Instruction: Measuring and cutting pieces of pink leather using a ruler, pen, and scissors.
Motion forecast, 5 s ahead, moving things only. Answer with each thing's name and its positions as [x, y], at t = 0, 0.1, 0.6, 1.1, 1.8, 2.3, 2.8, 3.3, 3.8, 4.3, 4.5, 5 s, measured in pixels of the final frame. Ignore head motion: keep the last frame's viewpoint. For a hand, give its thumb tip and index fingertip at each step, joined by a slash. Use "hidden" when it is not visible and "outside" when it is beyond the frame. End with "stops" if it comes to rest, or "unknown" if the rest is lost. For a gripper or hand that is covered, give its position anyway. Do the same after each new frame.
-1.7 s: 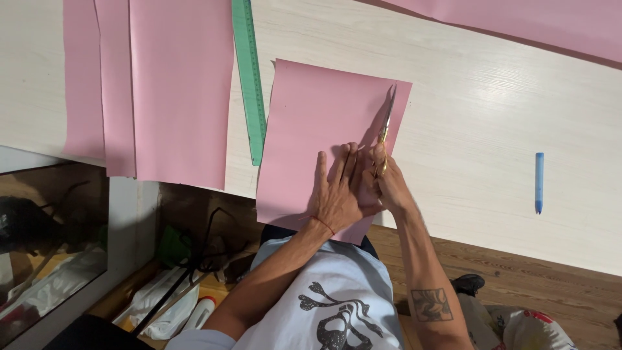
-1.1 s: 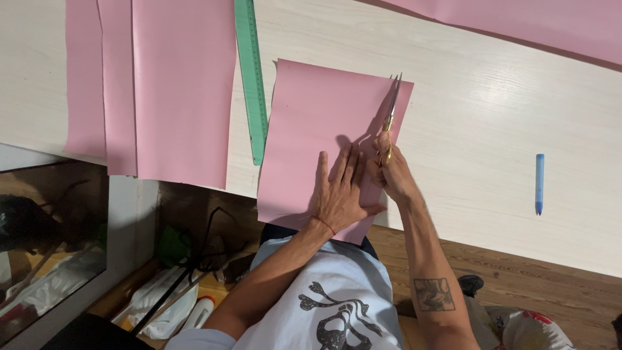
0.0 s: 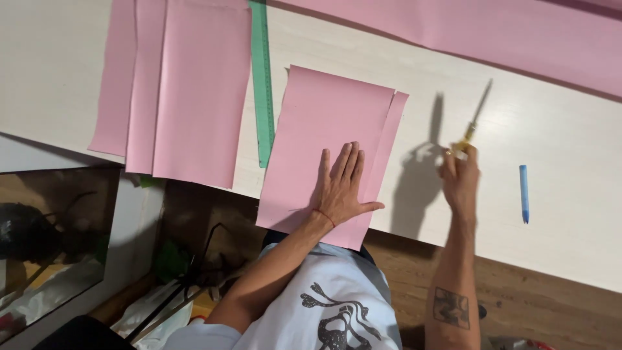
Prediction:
gold-handled scissors: [469, 132] [480, 141] [446, 143] [431, 141] stops
wide pink leather sheet: [326, 151] [326, 151] [315, 133] [286, 123] [286, 123] [328, 108] [343, 49] outside outside outside outside hidden
thin pink leather strip: [386, 156] [386, 156] [386, 156] [373, 134] [381, 131] stops
narrow pink leather panel: [201, 94] [201, 94] [201, 94] [192, 102] [274, 131] [301, 129] [295, 111] outside outside outside outside outside
left hand: [382, 208]/[358, 150] [383, 201]/[358, 144] [348, 134]/[332, 102] [157, 124]/[120, 95] [226, 141]/[223, 126] [271, 146]/[251, 112] [270, 92]/[276, 87] outside outside outside outside [93, 34]/[78, 21]
right hand: [451, 151]/[449, 148] [462, 162]/[475, 155] [429, 163]/[441, 153] [378, 165]/[370, 152] [332, 169]/[344, 163] [321, 152]/[346, 138] [345, 138]/[349, 112] [474, 49]/[441, 33] [487, 79]/[457, 70] [487, 67]/[455, 58] [476, 58]/[447, 50] [280, 88]/[280, 78]

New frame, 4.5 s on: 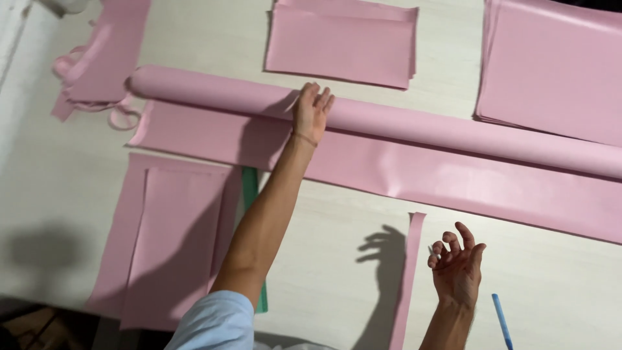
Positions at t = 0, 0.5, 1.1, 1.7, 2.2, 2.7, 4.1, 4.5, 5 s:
blue pen: [502, 322] [502, 322] [502, 322] [502, 322] [502, 322] [502, 322] [502, 322] [522, 322] [395, 288]
green ruler: [252, 199] [252, 199] [252, 199] [337, 272] [371, 283] [424, 270] [316, 262] [318, 256] [319, 254]
narrow pink leather panel: [173, 245] [194, 245] [222, 230] [181, 241] stops
large pink leather sheet: [121, 233] [121, 233] [121, 233] [279, 267] [291, 274] [303, 274] [299, 280] stops
left hand: [313, 85]/[313, 83] [156, 230]/[144, 220] [197, 269]/[172, 243] [146, 267]/[135, 243] [238, 311]/[237, 279] [264, 333]/[272, 285] [298, 294]/[290, 255] [302, 298]/[289, 252] [302, 304]/[290, 250]
right hand: [487, 244]/[458, 225] [314, 263]/[312, 248] [254, 281]/[244, 255] [334, 316]/[336, 295] [376, 317]/[398, 303] [419, 319]/[443, 310] [475, 302]/[480, 295] [529, 319]/[529, 319] [400, 278]/[400, 268]

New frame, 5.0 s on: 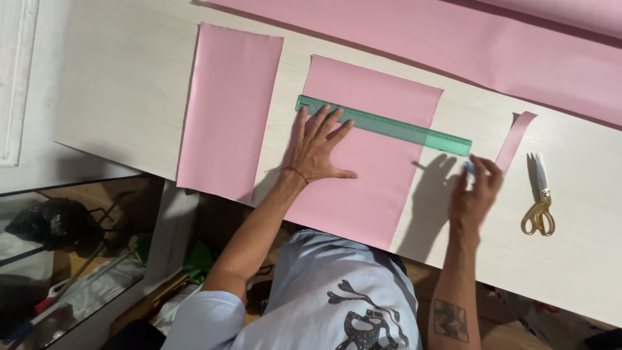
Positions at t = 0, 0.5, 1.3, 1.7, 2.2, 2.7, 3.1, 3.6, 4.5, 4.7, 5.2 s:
blue pen: [470, 170] [451, 161] [496, 155] [450, 117] [442, 123] [441, 122] [441, 120] [473, 133] [412, 146] [410, 152] [506, 174]
green ruler: [385, 125] [387, 123] [387, 120] [379, 121] [379, 121] [379, 121] [379, 121] [379, 121] [350, 133] [352, 133] [467, 96]
narrow pink leather panel: [230, 112] [230, 112] [230, 112] [230, 112] [230, 112] [230, 112] [230, 112] [230, 112] [215, 128] [199, 116] [316, 153]
left hand: [354, 181]/[350, 121] [357, 177]/[352, 118] [357, 176]/[352, 117] [356, 177]/[351, 118] [358, 178]/[353, 118] [357, 179]/[352, 119] [356, 178]/[350, 118] [348, 159]/[339, 128] [182, 146]/[167, 131] [171, 143]/[156, 128] [273, 162]/[264, 145]
right hand: [468, 170]/[470, 159] [439, 161]/[455, 146] [523, 152]/[488, 140] [425, 115]/[433, 114] [417, 120]/[430, 120] [415, 119]/[428, 119] [416, 117]/[429, 118] [464, 116]/[452, 116] [404, 156]/[414, 141] [401, 160]/[414, 138] [466, 176]/[493, 159]

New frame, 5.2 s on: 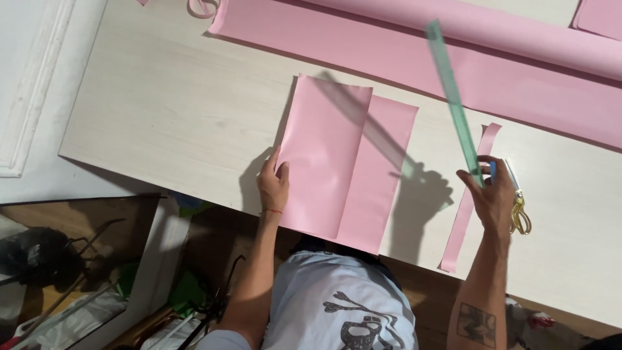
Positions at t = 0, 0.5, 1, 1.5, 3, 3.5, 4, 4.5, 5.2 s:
blue pen: [492, 169] [425, 182] [404, 177] [406, 176] [417, 175] [412, 190] stops
green ruler: [456, 105] [369, 163] [353, 164] [355, 165] [361, 159] [370, 153] [371, 154] [373, 150] [375, 147]
narrow pink leather panel: [324, 157] [330, 161] [330, 163] [330, 163] [225, 115] stops
left hand: [286, 163]/[278, 148] [291, 170]/[284, 154] [293, 173]/[287, 151] [293, 175]/[288, 154] [353, 187]/[351, 155] [356, 186]/[350, 150] [355, 186]/[352, 151] [353, 199]/[353, 146] [352, 204]/[354, 143]
right hand: [458, 174]/[480, 160] [408, 196]/[416, 176] [397, 191]/[402, 169] [397, 188]/[401, 167] [406, 188]/[414, 165] [396, 186]/[415, 166] [399, 184]/[416, 167] [397, 189]/[415, 165] [393, 195]/[415, 165]

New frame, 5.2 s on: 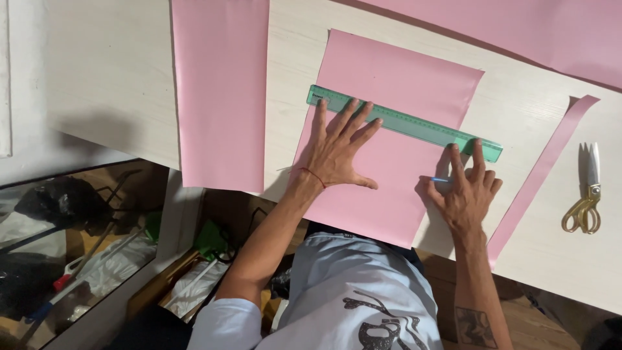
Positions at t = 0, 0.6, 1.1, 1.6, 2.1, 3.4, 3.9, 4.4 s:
blue pen: [443, 180] [449, 189] [496, 192] [477, 126] [472, 132] [381, 151] [364, 216] [358, 237]
green ruler: [404, 123] [415, 132] [408, 128] [395, 120] [395, 120] [404, 117] [388, 174] [383, 198]
left hand: [375, 195]/[380, 120] [380, 198]/[385, 125] [378, 195]/[381, 121] [370, 191]/[375, 118] [371, 191]/[376, 119] [373, 164]/[383, 91] [351, 125]/[376, 78] [362, 178]/[369, 158]
right hand: [423, 180]/[453, 146] [431, 192]/[466, 155] [503, 159]/[495, 148] [441, 123]/[451, 121] [435, 125]/[448, 126] [402, 148]/[391, 116] [389, 205]/[371, 173] [375, 218]/[364, 196]

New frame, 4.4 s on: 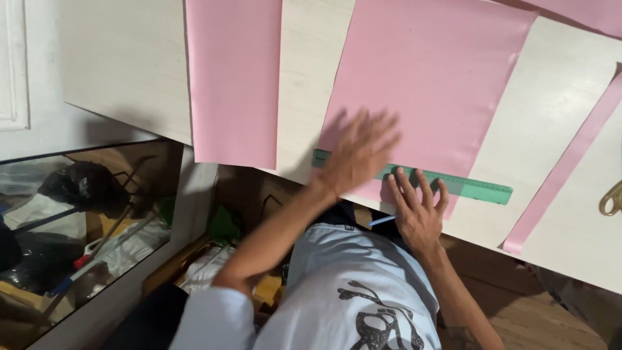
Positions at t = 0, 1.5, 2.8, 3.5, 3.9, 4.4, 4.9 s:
blue pen: [385, 220] [387, 218] [480, 191] [480, 188] [485, 173] [446, 190] [440, 192]
green ruler: [412, 177] [406, 180] [407, 181] [407, 181] [384, 215] [414, 137] [425, 132]
large pink leather sheet: [420, 102] [420, 102] [420, 102] [420, 102] [420, 102] [416, 126] [413, 111]
left hand: [390, 156]/[400, 132] [371, 189]/[374, 178] [376, 188]/[381, 181] [375, 187]/[381, 179] [356, 203]/[368, 196] [416, 105]/[413, 110] [412, 173]/[441, 114]
right hand: [403, 200]/[391, 175] [406, 197]/[390, 176] [442, 185]/[461, 186] [442, 181]/[457, 184] [460, 154]/[465, 154] [463, 169]/[452, 153] [460, 177]/[447, 146]

